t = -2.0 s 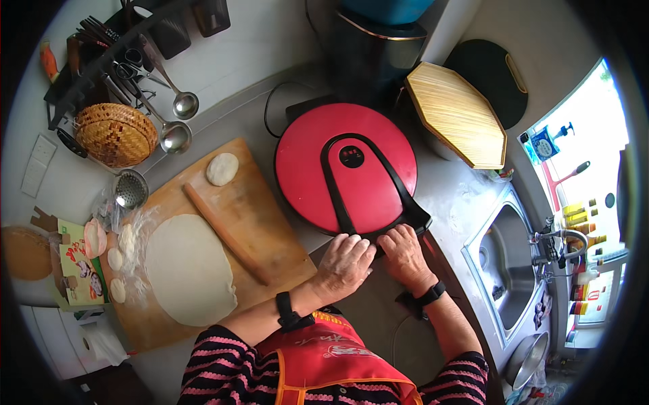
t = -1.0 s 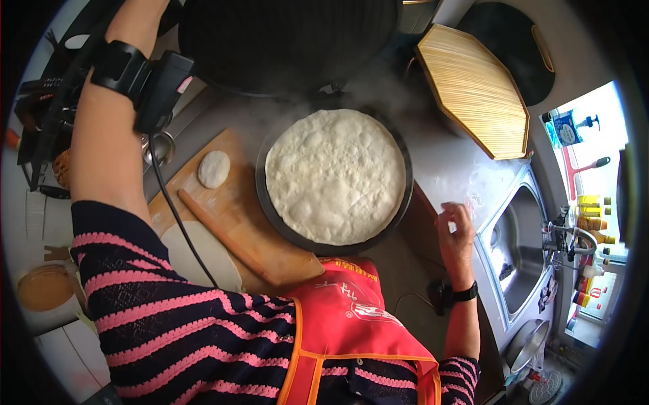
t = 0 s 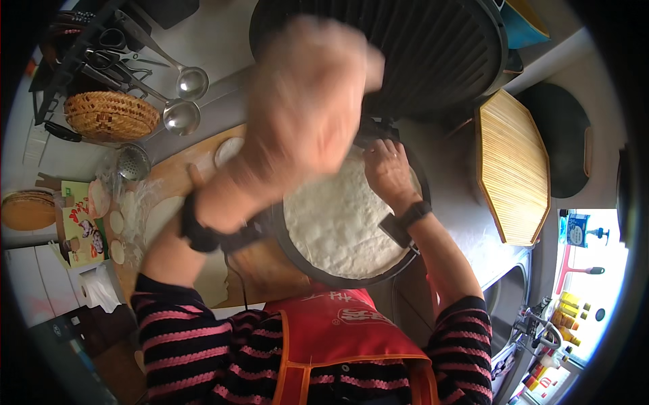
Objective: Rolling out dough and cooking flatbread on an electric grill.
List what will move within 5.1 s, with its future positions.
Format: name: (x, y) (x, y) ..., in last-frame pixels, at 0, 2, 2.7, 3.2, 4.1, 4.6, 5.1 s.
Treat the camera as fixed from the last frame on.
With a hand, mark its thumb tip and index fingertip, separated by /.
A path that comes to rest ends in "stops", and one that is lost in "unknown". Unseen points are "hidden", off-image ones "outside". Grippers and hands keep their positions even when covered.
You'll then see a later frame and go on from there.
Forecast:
red electric grill lid: (396, 51) (396, 51) (396, 51) (396, 51) (356, 224) (348, 206) (363, 193)
left hand: (352, 82)/(369, 67) (344, 240)/(347, 209) (246, 199)/(240, 177) outside (317, 310)/(330, 310) (331, 291)/(331, 293) (319, 288)/(298, 267)
right hand: (370, 160)/(368, 158) (404, 287)/(405, 287) (379, 298)/(378, 299) (377, 311)/(377, 311) (373, 309)/(373, 310) (386, 314)/(386, 315) (381, 307)/(381, 310)

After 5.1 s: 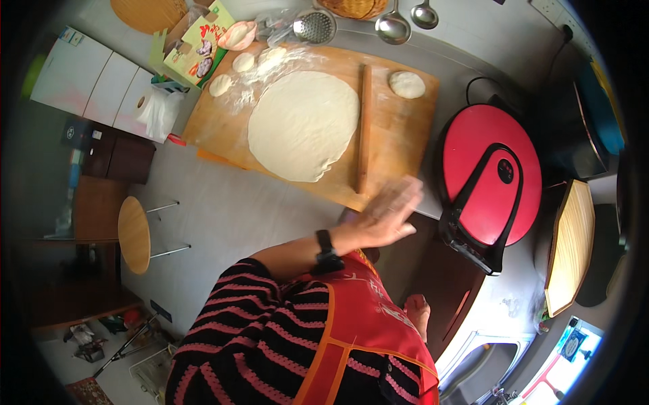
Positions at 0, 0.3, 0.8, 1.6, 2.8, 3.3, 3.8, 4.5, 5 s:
wooden rolling pin: (364, 129) (364, 129) (364, 129) (372, 128) (371, 125) (371, 125) (369, 126) (370, 127) (363, 168)
left hand: (408, 228)/(416, 192) (329, 189)/(316, 156) (335, 197)/(334, 162) (320, 180)/(319, 161) (310, 166)/(309, 161) (309, 163)/(306, 159) (319, 189)/(323, 185) (330, 197)/(326, 160) (313, 180)/(309, 148)
right hand: (412, 298)/(409, 302) (407, 274)/(405, 277) (375, 198)/(379, 197) (381, 189)/(390, 181) (384, 187)/(393, 182) (383, 185)/(391, 181) (382, 185)/(391, 180) (382, 185)/(392, 181) (381, 240)/(389, 246)

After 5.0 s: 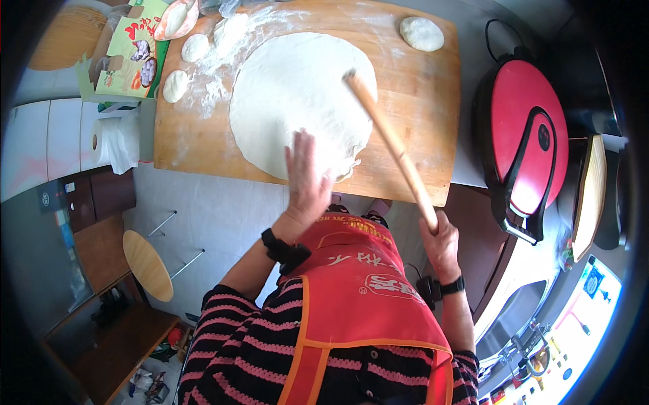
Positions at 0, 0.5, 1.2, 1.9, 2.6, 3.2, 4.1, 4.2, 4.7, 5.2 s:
wooden rolling pin: (396, 150) (389, 192) (427, 191) (403, 175) (286, 155) (273, 153) (275, 130) (269, 132) (274, 120) (295, 115)
left hand: (335, 174)/(322, 138) (356, 186)/(353, 147) (360, 196)/(346, 153) (277, 129)/(253, 101) (315, 134)/(302, 95) (290, 145)/(278, 114) (302, 127)/(298, 90) (289, 130)/(285, 94) (287, 122)/(290, 88) (294, 121)/(298, 80)
right hand: (423, 220)/(432, 225) (427, 238)/(435, 237) (423, 241)/(426, 252) (406, 237)/(411, 241) (320, 212)/(331, 212) (291, 216)/(298, 216) (269, 198)/(272, 201) (263, 201)/(269, 205) (256, 188)/(260, 188) (279, 183)/(283, 190)

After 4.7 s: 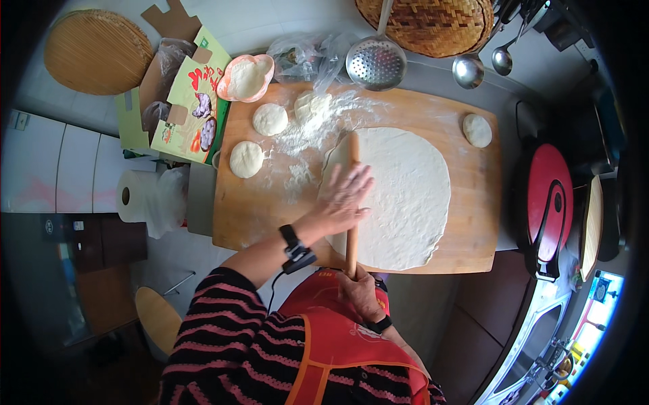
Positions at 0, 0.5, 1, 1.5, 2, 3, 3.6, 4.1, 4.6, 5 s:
wooden rolling pin: (353, 208) (371, 203) (393, 200) (351, 166) (341, 159) (372, 167) (446, 186) (413, 217) (350, 245) (348, 247)
left hand: (368, 211)/(371, 178) (379, 213)/(388, 176) (417, 223)/(428, 188) (309, 185)/(304, 175) (301, 186)/(293, 178) (314, 187)/(310, 174) (362, 245)/(366, 203) (350, 220)/(345, 184) (333, 233)/(334, 199) (332, 236)/(334, 205)
right hand: (338, 272)/(338, 271) (359, 267)/(362, 272) (394, 263)/(402, 271) (370, 170)/(386, 143) (354, 150)/(368, 122) (391, 148)/(408, 124) (451, 239)/(459, 245) (418, 274)/(425, 278) (376, 298)/(385, 295) (379, 296)/(389, 297)

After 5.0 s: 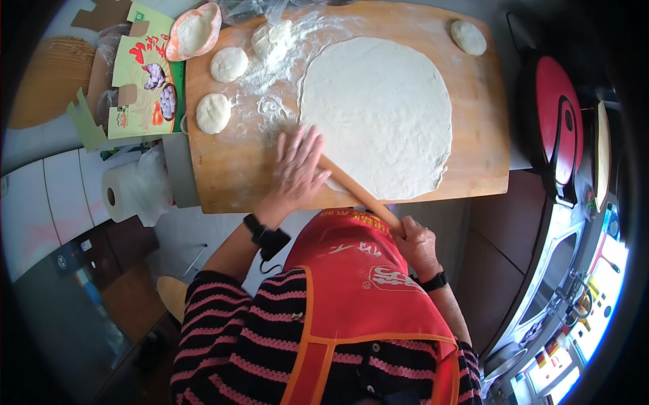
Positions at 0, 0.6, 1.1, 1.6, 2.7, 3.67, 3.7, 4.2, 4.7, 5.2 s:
wooden rolling pin: (347, 181) (407, 181) (471, 143) (469, 144) (471, 111) (468, 97) stops
small floury dough piece: (273, 39) (273, 39) (273, 39) (273, 39) (273, 39) (273, 39) (273, 39) (273, 39) (267, 43) (205, 75)
left hand: (326, 173)/(320, 138) (370, 196)/(370, 153) (420, 192)/(431, 153) (428, 183)/(436, 143) (382, 146)/(370, 113) (354, 128)/(334, 97) (354, 128)/(333, 96) (278, 71)/(263, 58) (269, 31)/(256, 36) (213, 101)/(205, 97)
right hand: (391, 231)/(402, 230) (417, 242)/(425, 246) (456, 203)/(461, 210) (455, 203)/(461, 207) (467, 162)/(474, 153) (469, 166)/(478, 155) (469, 166)/(478, 154) (468, 163)/(479, 153) (470, 164)/(480, 155) (473, 159)/(481, 152)

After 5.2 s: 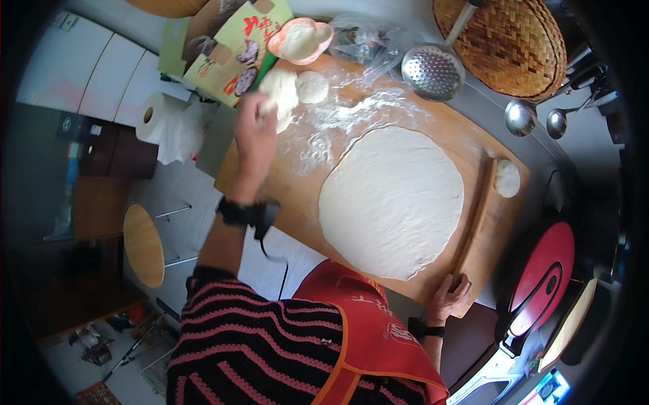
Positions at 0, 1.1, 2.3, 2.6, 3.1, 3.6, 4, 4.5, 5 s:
small floury dough piece: (280, 91) (274, 173) (228, 111) (304, 151) (304, 146) (300, 143) (290, 131) (291, 149) (288, 149)
left hand: (273, 113)/(269, 106) (270, 167)/(264, 157) (235, 109)/(227, 99) (292, 154)/(293, 131) (304, 143)/(302, 126) (320, 148)/(318, 123) (294, 129)/(292, 122) (305, 155)/(307, 139) (291, 167)/(291, 145)

